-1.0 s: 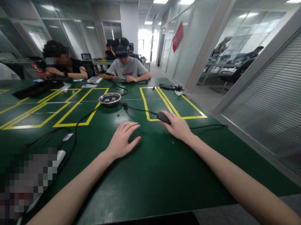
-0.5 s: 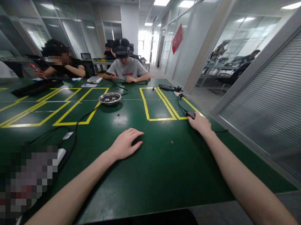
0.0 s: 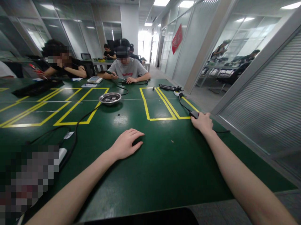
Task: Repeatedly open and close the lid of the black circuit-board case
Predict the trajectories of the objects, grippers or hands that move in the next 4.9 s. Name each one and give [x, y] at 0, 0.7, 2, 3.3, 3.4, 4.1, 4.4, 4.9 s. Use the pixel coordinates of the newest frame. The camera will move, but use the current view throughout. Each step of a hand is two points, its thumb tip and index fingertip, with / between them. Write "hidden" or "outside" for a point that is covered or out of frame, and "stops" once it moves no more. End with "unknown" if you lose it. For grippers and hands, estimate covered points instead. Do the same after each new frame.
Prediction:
black plastic case lid: [194, 114] [197, 114] hidden [144, 130] stops
black plastic case base: [194, 116] [193, 119] hidden [148, 155] stops
green circuit board with power cord: hidden [193, 116] hidden [150, 139] [150, 139] [143, 142] [143, 141] [140, 140]
left hand: [141, 142]/[145, 136] [142, 143]/[145, 139] [142, 143]/[145, 141] [145, 153]/[143, 137] [145, 153]/[142, 139] [145, 153]/[146, 132] [143, 151]/[144, 133] [142, 148]/[142, 134]
right hand: [190, 117]/[197, 115] [198, 116]/[199, 113] unknown

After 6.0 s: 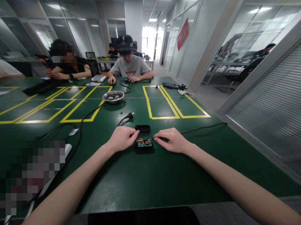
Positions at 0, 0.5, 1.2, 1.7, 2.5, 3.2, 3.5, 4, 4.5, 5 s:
black plastic case lid: [142, 129] [142, 129] [142, 129] [144, 129] [145, 138] [146, 145] [147, 145] [145, 144] [146, 146] [148, 143]
left hand: [139, 132]/[130, 142] [141, 138]/[132, 148] [139, 137]/[135, 143] [138, 134]/[140, 128] [138, 144]/[139, 138] [141, 143]/[140, 141] [143, 144]/[141, 143] [148, 147]/[143, 144] [150, 156]/[139, 149] [149, 152]/[141, 144]
right hand: [155, 139]/[152, 141] [153, 143]/[156, 148] [151, 139]/[147, 137] [152, 138]/[147, 127] [151, 140]/[146, 137] [151, 153]/[145, 146] [150, 154]/[145, 147] [148, 149]/[145, 148] [149, 157]/[151, 149] [150, 149]/[153, 144]

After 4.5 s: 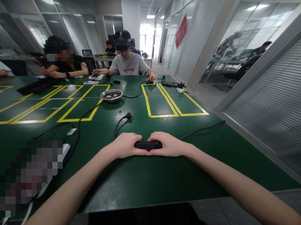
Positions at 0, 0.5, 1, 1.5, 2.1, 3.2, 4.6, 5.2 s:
black plastic case lid: [145, 144] [147, 141] [148, 138] [150, 136] [144, 141] [194, 107] [197, 109] [190, 113]
black plastic case base: [145, 148] [147, 145] [148, 141] [149, 140] [144, 145] [193, 109] [193, 115] [197, 112]
green circuit board with power cord: hidden hidden hidden hidden hidden hidden [193, 112] [198, 109]
left hand: [149, 154]/[138, 148] [148, 150]/[140, 143] [148, 143]/[144, 139] [142, 143]/[148, 131] [140, 144]/[143, 140] [143, 142]/[151, 139] stops
right hand: [148, 155]/[150, 147] [149, 147]/[152, 143] [148, 143]/[149, 138] [148, 139]/[147, 136] [147, 148]/[143, 141] [192, 109]/[195, 109] [197, 111]/[199, 109] [193, 108]/[199, 106]

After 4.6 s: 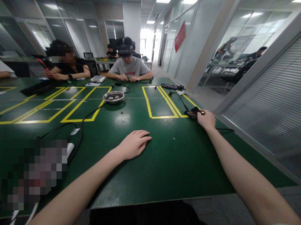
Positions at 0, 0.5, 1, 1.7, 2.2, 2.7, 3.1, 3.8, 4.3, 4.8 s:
black plastic case lid: [196, 111] [190, 115] [188, 113] [145, 140] [149, 132] [145, 131] stops
black plastic case base: [193, 116] [196, 114] [194, 116] [151, 150] [147, 148] stops
green circuit board with power cord: [192, 114] [198, 111] [195, 113] [152, 147] [155, 138] [155, 139] [146, 143] [144, 139] [147, 142] [146, 146]
left hand: [146, 142]/[152, 140] [146, 142]/[152, 139] [146, 142]/[152, 140] [152, 154]/[148, 144] [149, 152]/[149, 137] [149, 147]/[147, 135] [140, 142]/[139, 144] [138, 138]/[134, 142] [137, 143]/[136, 144] [136, 147]/[133, 147]
right hand: [197, 113]/[198, 111] [192, 110]/[199, 108] [189, 114]/[192, 113] [151, 154]/[146, 147] [152, 143]/[151, 135] [160, 140]/[156, 136] [149, 143]/[148, 141] [148, 143]/[149, 139] [156, 138]/[155, 140] [153, 144]/[154, 145]

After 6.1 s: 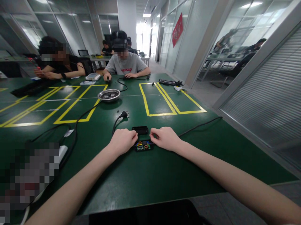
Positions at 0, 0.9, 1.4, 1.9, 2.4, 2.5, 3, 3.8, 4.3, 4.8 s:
black plastic case lid: [140, 130] [143, 135] [144, 135] [143, 142] [143, 143] [143, 143] [144, 142] [143, 139] [143, 139] [141, 138]
black plastic case base: [144, 148] [144, 148] [144, 148] [143, 147] [142, 147] [143, 148] [143, 146] [143, 142] [142, 142] [140, 141]
left hand: [136, 134]/[131, 140] [138, 134]/[136, 135] [135, 129]/[135, 137] [139, 133]/[134, 141] [142, 136]/[134, 142] [142, 137]/[134, 142] [146, 149]/[143, 139] [143, 144]/[142, 139] [144, 144]/[143, 138] [148, 142]/[137, 144]
right hand: [150, 135]/[152, 137] [148, 136]/[144, 130] [148, 138]/[146, 136] [149, 150]/[148, 143] [147, 150]/[145, 143] [148, 150]/[146, 143] [146, 147]/[145, 141] [145, 143]/[141, 137] [145, 144]/[141, 136] [150, 140]/[141, 138]

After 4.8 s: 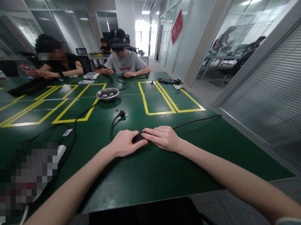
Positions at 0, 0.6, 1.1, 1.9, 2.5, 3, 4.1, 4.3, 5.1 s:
black plastic case lid: [140, 137] [142, 134] [143, 134] [183, 99] [189, 105] [193, 106] [186, 107] stops
black plastic case base: [140, 140] [142, 137] [142, 138] [183, 103] [188, 108] [191, 109] [189, 111] stops
left hand: [147, 140]/[136, 143] [147, 140]/[136, 136] [145, 139]/[139, 136] [136, 131]/[145, 128] [137, 134]/[146, 132] [140, 136]/[147, 132] stops
right hand: [149, 139]/[140, 136] [146, 140]/[142, 134] [148, 140]/[140, 131] [182, 103]/[183, 97] [188, 107]/[190, 103] [186, 108]/[188, 105] [189, 107]/[190, 106] [189, 106]/[191, 105] [193, 105]/[195, 105]

